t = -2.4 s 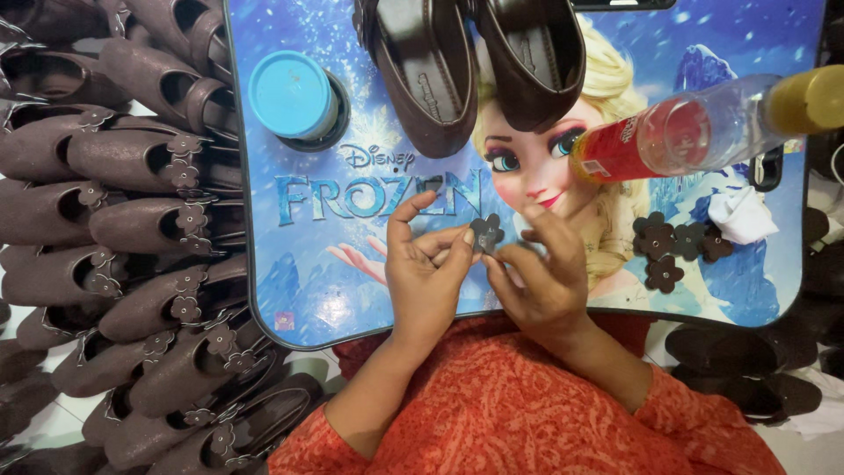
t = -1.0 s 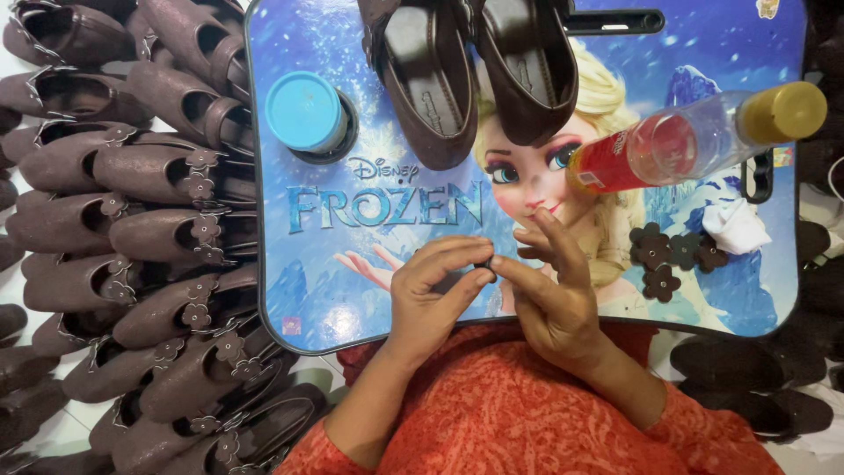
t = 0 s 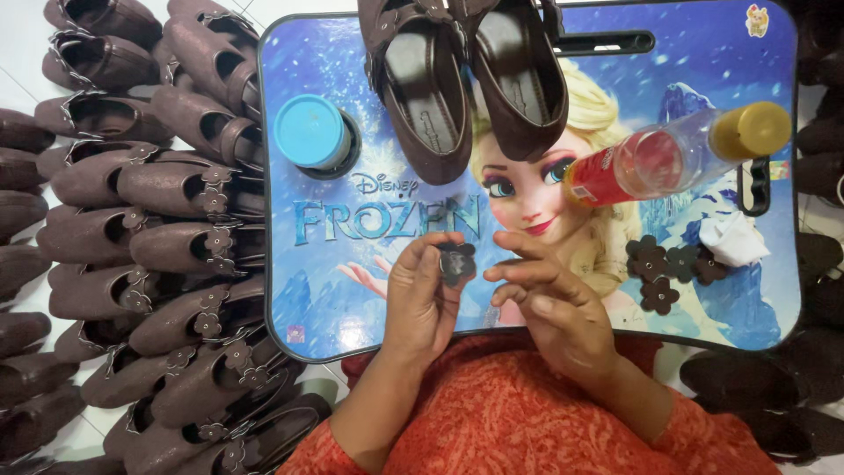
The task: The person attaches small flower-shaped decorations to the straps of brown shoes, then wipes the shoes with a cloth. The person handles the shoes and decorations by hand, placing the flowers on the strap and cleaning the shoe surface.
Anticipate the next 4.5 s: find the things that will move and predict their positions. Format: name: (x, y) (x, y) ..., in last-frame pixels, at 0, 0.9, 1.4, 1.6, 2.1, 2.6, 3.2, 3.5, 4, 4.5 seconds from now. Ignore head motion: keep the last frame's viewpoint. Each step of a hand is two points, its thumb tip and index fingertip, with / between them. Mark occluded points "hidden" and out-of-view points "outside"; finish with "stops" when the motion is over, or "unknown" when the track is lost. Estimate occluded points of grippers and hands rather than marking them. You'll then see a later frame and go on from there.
small dark flower decoration: (456, 263) (482, 277) (493, 278) (489, 286) (737, 302) stops
white cloth: (733, 239) (733, 239) (733, 239) (733, 239) (733, 239) (733, 239) (772, 251) (597, 265) (536, 274) (524, 276)
left hand: (430, 252)/(445, 239) (459, 267)/(471, 256) (473, 284)/(482, 261) (470, 281)/(477, 257) (482, 281)/(490, 256) (501, 280)/(509, 257) (491, 262)/(497, 239) (520, 283)/(524, 261) (536, 293)/(532, 267) (530, 287)/(519, 244)
right hand: (540, 302)/(512, 276) (507, 296)/(524, 240) (518, 290)/(534, 252) (526, 298)/(538, 262) (757, 324)/(791, 293) (753, 256)/(792, 240) (798, 262)/(808, 259) (621, 282)/(630, 270) (547, 301)/(548, 280) (539, 302)/(546, 272)

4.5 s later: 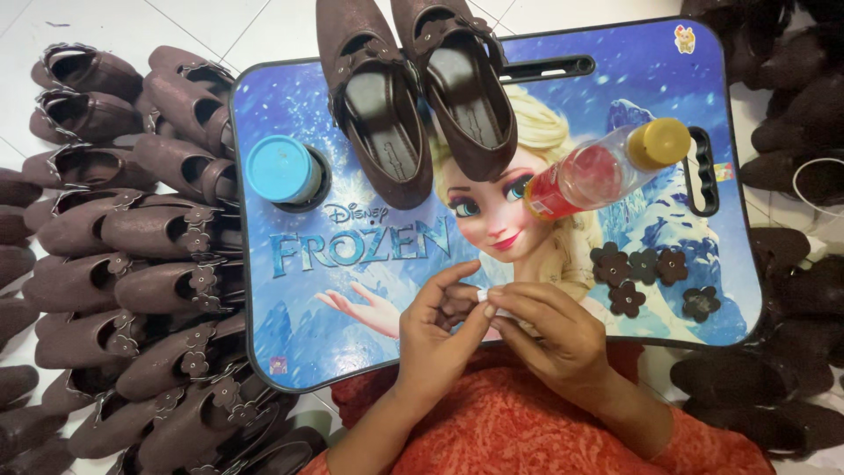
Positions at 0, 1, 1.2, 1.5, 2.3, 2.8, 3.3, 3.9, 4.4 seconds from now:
white cloth: (484, 296) (542, 304) (631, 282) (738, 154) (738, 86) (757, 79) (814, 64) (771, 59) outside
plastic bottle with red label and yellow cap: (597, 173) (597, 173) (597, 173) (597, 173) (607, 159) (631, 146) (653, 129) (639, 125) (700, 119)
left hand: (488, 306)/(476, 265) (477, 305)/(478, 297) (488, 306)/(488, 297) (492, 311)/(493, 299) (470, 265)/(458, 231) (513, 274)/(508, 228) (514, 265)/(511, 224) (506, 261)/(507, 220) (469, 205)/(460, 173)
right hand: (496, 321)/(496, 291) (544, 311)/(540, 294) (633, 277)/(647, 251) (744, 165)/(762, 144) (656, 138)/(741, 67) (692, 125)/(775, 61) (808, 86)/outside (750, 75)/outside outside

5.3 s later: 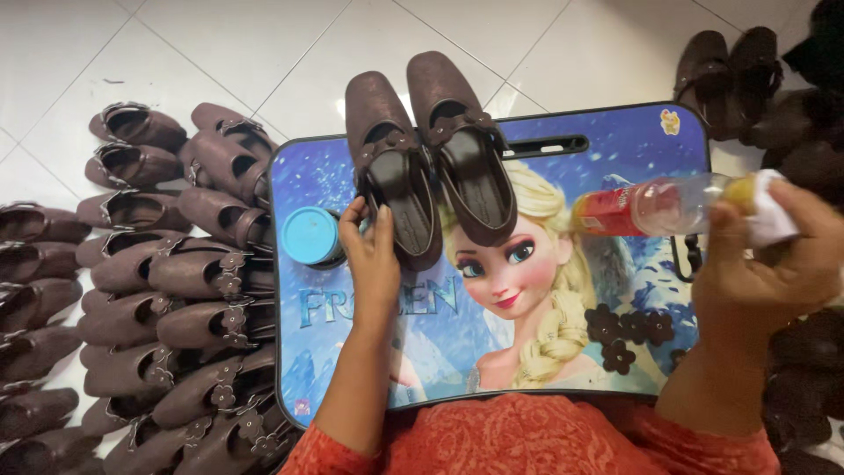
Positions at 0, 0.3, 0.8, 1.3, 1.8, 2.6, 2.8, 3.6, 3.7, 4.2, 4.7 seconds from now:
white cloth: (772, 208) (718, 183) (699, 252) (491, 295) (477, 308) (451, 270) (484, 234) (490, 244) (470, 254) (440, 321) (433, 335)
brown shoe with flower strap: (392, 170) (397, 170) (414, 253) (451, 313) (440, 314) (457, 315) (447, 306) (431, 307) (433, 307) (421, 281) (421, 264)
left hand: (386, 213)/(360, 199) (394, 219)/(360, 184) (384, 338)/(361, 269) (411, 371)/(384, 295) (380, 386)/(420, 292) (375, 317)/(435, 267) (372, 276)/(438, 261) (347, 266)/(425, 258) (346, 265)/(425, 257) (333, 252)/(402, 235) (334, 250)/(395, 228)
right hand: (723, 210)/(763, 196) (705, 199)/(722, 179) (700, 251)/(690, 251) (502, 267)/(482, 251) (498, 310)/(490, 301) (470, 281)/(457, 277) (488, 252)/(476, 243) (503, 267)/(484, 250) (487, 267)/(470, 255) (473, 340)/(455, 327) (449, 366)/(439, 364)

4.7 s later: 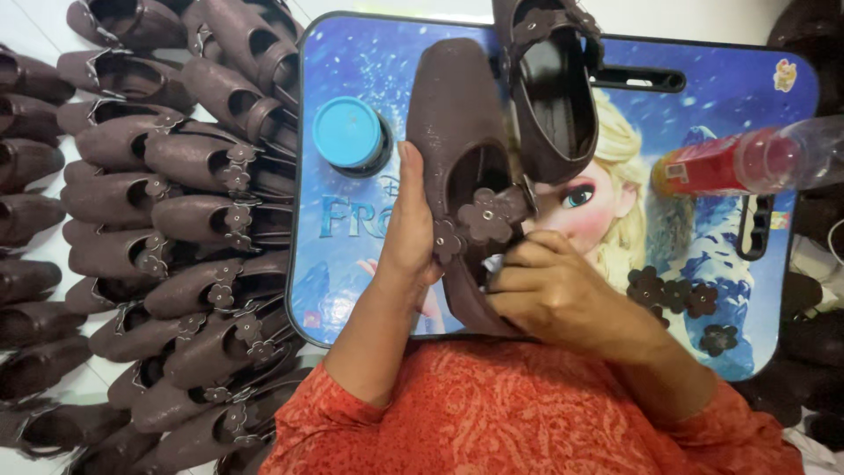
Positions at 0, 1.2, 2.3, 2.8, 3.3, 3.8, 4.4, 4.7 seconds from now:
white cloth: (493, 267) outside (820, 240) (802, 241) outside (619, 298) (567, 306) (565, 315)
plastic bottle with red label and yellow cap: (758, 161) (758, 161) (737, 188) (720, 179) (780, 162) (802, 161) stops
brown shoe with flower strap: (468, 191) (449, 199) (472, 227) (470, 224) (478, 230) (476, 169) (463, 152) (476, 155)
left hand: (404, 146)/(471, 136) (400, 200)/(433, 168) (441, 199)/(454, 182) (474, 271)/(422, 208) (495, 294)/(449, 246) (495, 238)/(452, 188) (505, 250)/(438, 186) (513, 246)/(450, 186)
right hand: (506, 302)/(496, 298) (838, 262)/outside outside outside outside (611, 318)/(619, 302) (568, 308)/(572, 294) (559, 306)/(569, 298)

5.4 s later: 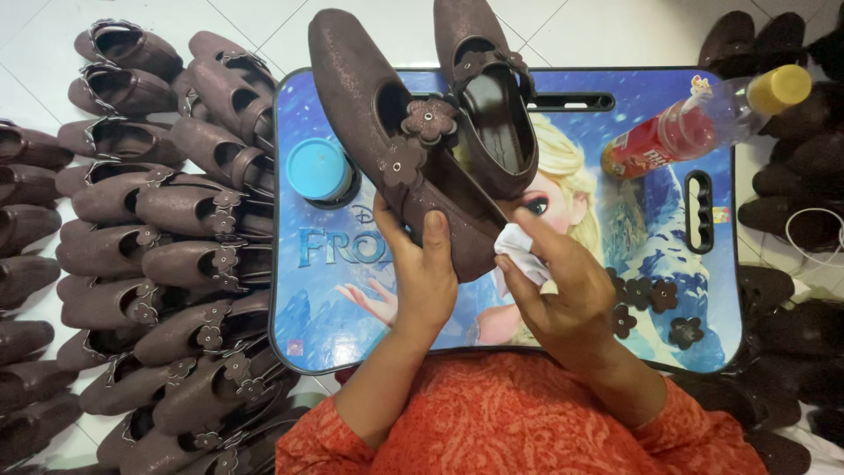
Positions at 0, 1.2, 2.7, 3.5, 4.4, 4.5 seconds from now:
white cloth: (521, 253) (520, 240) (474, 279) (489, 233) (511, 272) (492, 284)
brown shoe with flower strap: (402, 152) (446, 199) (422, 224) (412, 253) (460, 269) (469, 272)
left hand: (433, 215)/(395, 180) (409, 216)/(456, 195) (382, 264)/(432, 237) (346, 288)/(426, 283) (393, 277)/(459, 307) (467, 318)/(450, 280)
right hand: (502, 263)/(521, 236) (511, 248)/(508, 231) (467, 286)/(465, 259) (476, 232)/(473, 214) (496, 286)/(499, 269) (483, 301)/(478, 289)

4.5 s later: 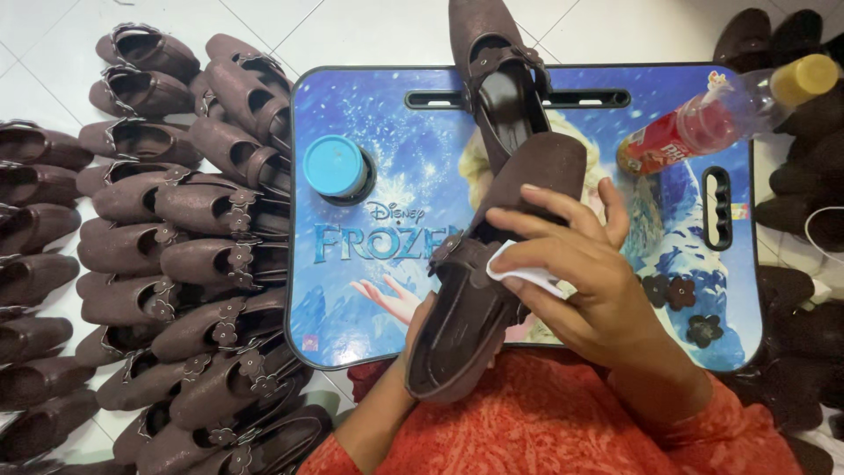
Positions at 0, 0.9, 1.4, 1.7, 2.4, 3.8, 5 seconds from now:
white cloth: (522, 269) (609, 221) (596, 262) (560, 268) (816, 183) (798, 197) (473, 260)
plastic bottle with red label and yellow cap: (712, 123) (712, 123) (712, 123) (712, 123) (712, 123) (708, 174) (683, 136)
brown shoe with flower strap: (491, 264) (479, 262) (487, 258) (486, 261) (429, 306) (453, 249) (448, 242)
left hand: (488, 311)/(472, 272) (414, 289)/(465, 279) (411, 296)/(457, 276) (406, 297)/(460, 283) (387, 304)/(406, 299) (450, 262)/(430, 256) (450, 251)/(452, 254)
right hand: (513, 287)/(509, 274) (579, 225)/(585, 210) (564, 266)/(571, 244) (536, 274)/(538, 251) (802, 165)/(818, 147) (836, 152)/(814, 144) (491, 281)/(470, 254)

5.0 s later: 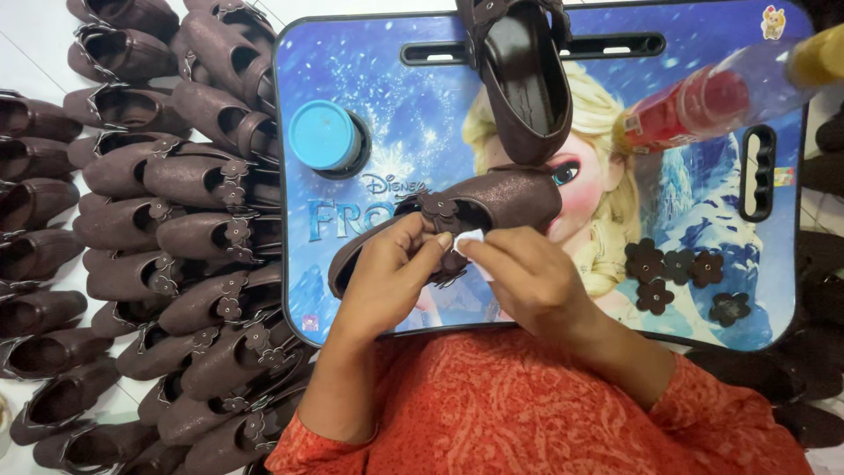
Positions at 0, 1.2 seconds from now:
white cloth: (472, 249) (578, 264)
left hand: (447, 239)/(451, 241) (551, 275)/(542, 238)
right hand: (493, 271)/(469, 244) (577, 257)/(566, 239)

